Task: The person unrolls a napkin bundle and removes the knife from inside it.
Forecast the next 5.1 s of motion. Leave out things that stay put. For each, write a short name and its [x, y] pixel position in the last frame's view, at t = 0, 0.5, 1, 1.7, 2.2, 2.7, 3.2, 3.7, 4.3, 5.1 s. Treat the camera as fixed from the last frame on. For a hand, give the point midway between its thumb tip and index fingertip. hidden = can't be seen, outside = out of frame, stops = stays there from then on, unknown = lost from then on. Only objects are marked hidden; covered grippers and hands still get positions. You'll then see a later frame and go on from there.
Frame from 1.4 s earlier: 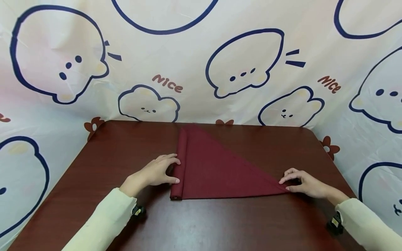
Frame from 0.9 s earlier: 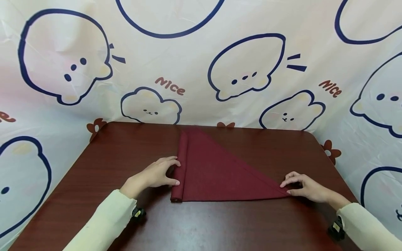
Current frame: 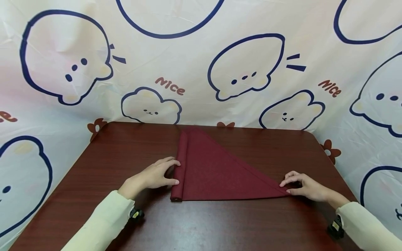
left hand: [175, 174] [176, 171] [184, 169] [187, 175] [183, 176] [178, 175] [174, 174] [169, 174] [166, 174] [167, 171]

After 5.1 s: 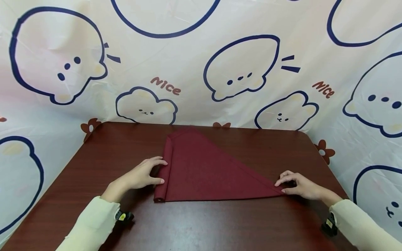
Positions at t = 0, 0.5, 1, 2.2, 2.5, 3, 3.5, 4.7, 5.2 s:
left hand: [162, 172] [170, 173] [170, 176] [163, 176] [161, 176] [158, 175] [152, 175] [151, 175] [157, 173]

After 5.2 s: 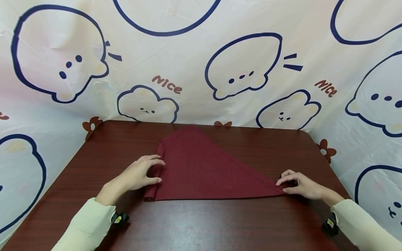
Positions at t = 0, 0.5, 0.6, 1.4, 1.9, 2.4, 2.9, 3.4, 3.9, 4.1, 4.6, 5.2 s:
left hand: [159, 172] [160, 179] [159, 179] [150, 178] [145, 177] [143, 178] [143, 177] [143, 176] [143, 177] [143, 176] [152, 175] [147, 179]

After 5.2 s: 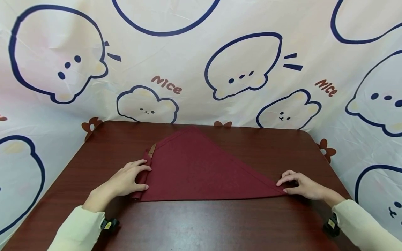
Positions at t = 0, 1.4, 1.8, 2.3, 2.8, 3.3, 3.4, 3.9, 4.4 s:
copper-colored table knife: [151, 151] [144, 154] [144, 155] [144, 155] [144, 153] [143, 154] [142, 154] [139, 157] [135, 158]
left hand: [147, 179] [137, 177] [137, 176] [137, 175] [145, 174] [142, 177] [140, 177] [135, 176] [128, 176]

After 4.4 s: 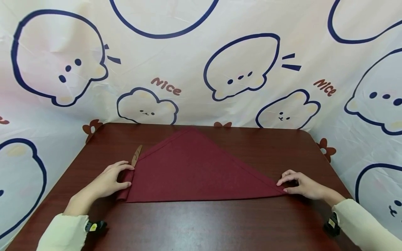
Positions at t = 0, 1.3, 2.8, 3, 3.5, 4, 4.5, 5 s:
copper-colored table knife: [135, 160] [135, 158] [130, 162] [129, 162] [124, 162] [119, 163] stops
left hand: [129, 177] [136, 179] [126, 182] [123, 182] [118, 180] [112, 180] [114, 179] [115, 182]

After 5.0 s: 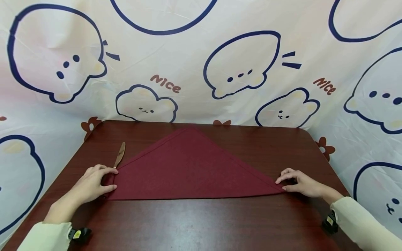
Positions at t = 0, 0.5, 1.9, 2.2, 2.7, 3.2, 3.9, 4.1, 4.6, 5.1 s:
copper-colored table knife: [117, 162] [115, 162] [111, 164] [111, 164] [107, 166] [105, 166] [99, 166] stops
left hand: [113, 180] [108, 179] [107, 181] [106, 182] [102, 180] [99, 180] [91, 178] [89, 179] [88, 180] [78, 182]

